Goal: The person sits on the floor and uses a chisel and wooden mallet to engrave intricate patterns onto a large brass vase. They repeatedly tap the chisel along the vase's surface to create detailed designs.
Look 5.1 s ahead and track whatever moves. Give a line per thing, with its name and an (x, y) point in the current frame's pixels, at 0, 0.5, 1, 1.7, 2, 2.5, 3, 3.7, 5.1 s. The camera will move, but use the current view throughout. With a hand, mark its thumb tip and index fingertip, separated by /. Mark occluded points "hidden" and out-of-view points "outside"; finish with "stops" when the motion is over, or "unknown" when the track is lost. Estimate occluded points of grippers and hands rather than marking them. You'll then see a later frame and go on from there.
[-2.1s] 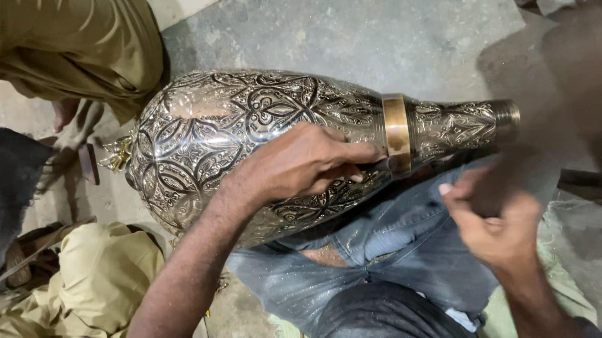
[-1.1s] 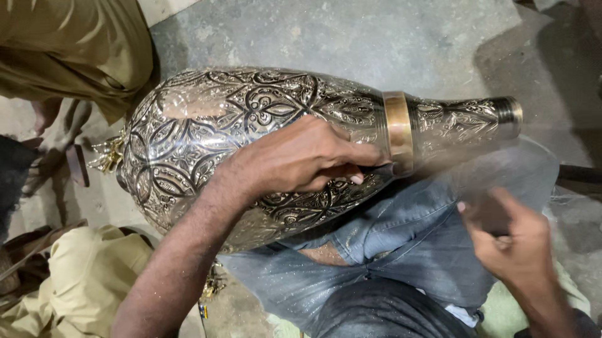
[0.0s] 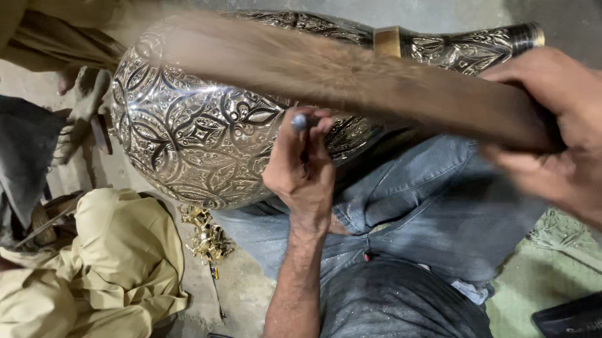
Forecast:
small metal chisel: (301, 130) (298, 159) (297, 156) (299, 128) (297, 162) (297, 155) (298, 154) (303, 155) (350, 102)
flat wooden mallet stick: (362, 83) (307, 125) (307, 113) (401, 89) (308, 127) (352, 123) (278, 103) (259, 87) (421, 94)
left hand: (310, 128)/(308, 118) (308, 149)/(288, 141) (305, 140)/(301, 127) (312, 123)/(312, 113) (307, 139)/(303, 135) (300, 139)/(302, 137) (303, 136)/(304, 123) (305, 139)/(306, 130) (351, 111)/(350, 82)
right hand: (486, 141)/(477, 99) (466, 148)/(447, 118) (486, 150)/(476, 125) (492, 114)/(484, 97) (470, 153)/(458, 126) (466, 154)/(439, 116) (457, 152)/(447, 120) (453, 162)/(446, 116) (492, 156)/(503, 129)

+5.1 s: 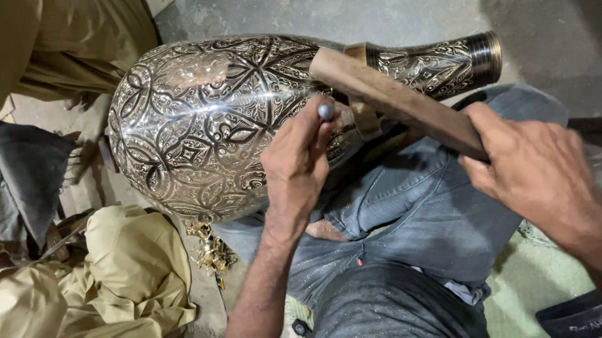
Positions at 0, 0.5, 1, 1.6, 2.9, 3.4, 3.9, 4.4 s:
small metal chisel: (325, 115) (323, 112) (321, 110) (330, 112) (348, 102) (356, 102) (361, 99) hidden
flat wooden mallet stick: (400, 103) (360, 112) (354, 67) (362, 87) (396, 86) (494, 76) (544, 67) (403, 105)
left hand: (328, 123)/(323, 97) (316, 130)/(314, 108) (326, 119)/(319, 98) (323, 123)/(331, 86) (340, 120)/(347, 89) (343, 123)/(358, 95) (345, 118)/(357, 97) (350, 120)/(361, 110)
right hand: (470, 160)/(479, 134) (457, 142)/(446, 108) (459, 135)/(443, 100) (477, 131)/(471, 105) (474, 133)/(476, 111) (468, 132)/(474, 125) (472, 138)/(480, 122) (468, 150)/(476, 140)

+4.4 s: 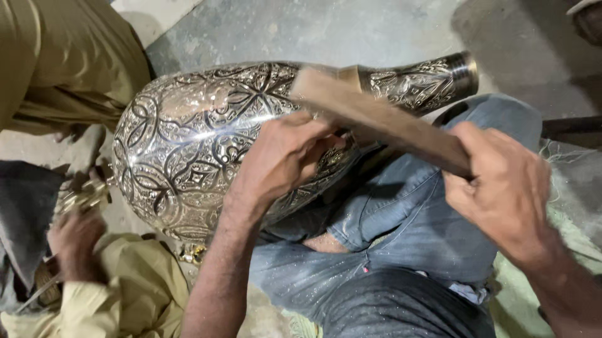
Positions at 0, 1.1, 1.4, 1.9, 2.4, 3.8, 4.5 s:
small metal chisel: hidden (338, 131) (331, 136) (333, 135) hidden (340, 138) (337, 146)
flat wooden mallet stick: (384, 122) (411, 114) (393, 138) (413, 117) (363, 131) (414, 116) (426, 150)
left hand: (337, 140)/(346, 130) (318, 144)/(343, 124) (317, 153)/(329, 123) (322, 152)/(329, 126) (322, 152)/(333, 132) (327, 153)/(342, 128) (332, 150)/(333, 146)
right hand: (445, 159)/(452, 149) (437, 190)/(453, 172) (439, 192)/(448, 174) (441, 167)/(437, 153) (443, 163)/(446, 137) (442, 169)/(442, 153) (484, 186)/(476, 167)

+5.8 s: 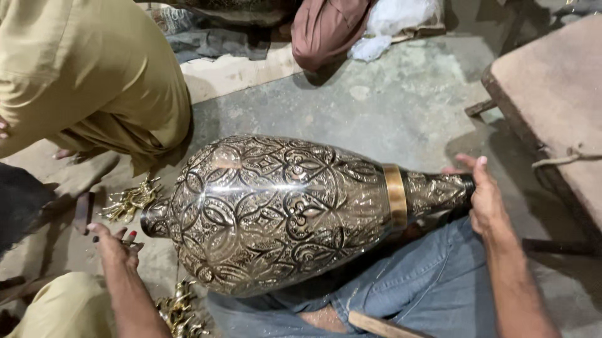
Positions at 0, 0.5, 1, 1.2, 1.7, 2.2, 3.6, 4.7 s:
small metal chisel: (117, 241) hidden hidden hidden hidden (101, 249) (354, 176) (368, 181)
flat wooden mallet stick: (381, 327) (381, 327) (381, 327) (381, 327) (381, 327) (381, 327) (453, 224) (416, 183)
left hand: (83, 218)/(102, 226) (121, 198)/(151, 203) (141, 195)/(155, 198) (121, 198)/(152, 197) (124, 214)/(144, 212) (90, 234)/(90, 231) (362, 190)/(359, 168) (365, 197)/(368, 175)
right hand: (485, 157)/(457, 156) (470, 171)/(457, 151) (485, 177)/(490, 169) (496, 183)/(499, 161) (487, 167)/(487, 155) (501, 182)/(519, 165) (472, 270)/(476, 254) (469, 221)/(467, 203)

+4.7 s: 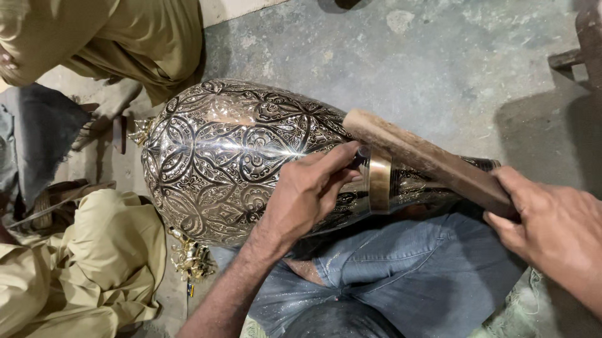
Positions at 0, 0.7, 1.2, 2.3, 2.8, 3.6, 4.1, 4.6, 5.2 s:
small metal chisel: (358, 156) (360, 163) (367, 163) (371, 169) (369, 174) (363, 185) (373, 189) (375, 186) (375, 193)
flat wooden mallet stick: (431, 162) (425, 161) (482, 132) (431, 166) (431, 181) (418, 192) (513, 183) (530, 239) (434, 194)
left hand: (352, 174)/(360, 148) (352, 174)/(361, 161) (354, 177)/(364, 157) (356, 179)/(369, 166) (358, 186)/(356, 179) (360, 197)/(375, 178) (356, 202)/(377, 181) (361, 202)/(380, 185) (361, 204)/(383, 188)
right hand: (492, 217)/(499, 195) (488, 208)/(480, 195) (467, 194)/(474, 181) (464, 218)/(473, 186) (456, 233)/(464, 206) (461, 242)/(464, 226) (451, 234)/(468, 224) (459, 231)/(471, 224) (443, 235)/(455, 217)

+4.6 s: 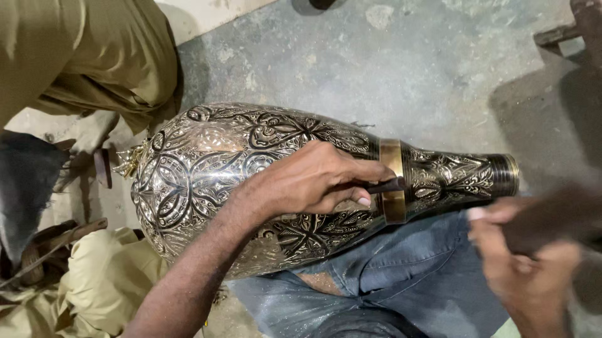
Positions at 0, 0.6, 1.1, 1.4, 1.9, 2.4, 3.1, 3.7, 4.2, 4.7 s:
small metal chisel: (386, 186) (386, 192) (388, 194) (387, 185) (361, 153) (367, 160) (366, 159) (373, 164) (375, 170) (374, 177)
flat wooden mallet stick: (555, 216) (445, 183) (494, 200) (470, 199) (553, 200) (471, 174) (457, 117) (467, 126) (428, 166) (431, 176)
left hand: (375, 205)/(390, 183) (374, 207)/(393, 186) (378, 210)/(389, 192) (375, 204)/(390, 185) (360, 176)/(368, 145) (360, 178)/(367, 151) (356, 171)/(364, 154) (365, 178)/(369, 159) (367, 182)/(374, 162) (366, 190)/(377, 166)
right hand: (478, 217)/(488, 207) (461, 223)/(470, 202) (488, 243)/(493, 213) (499, 248)/(509, 234) (494, 237)/(507, 234) (479, 237)/(479, 218) (468, 203)/(469, 196) (462, 202)/(462, 184) (473, 204)/(467, 182) (482, 208)/(476, 191)

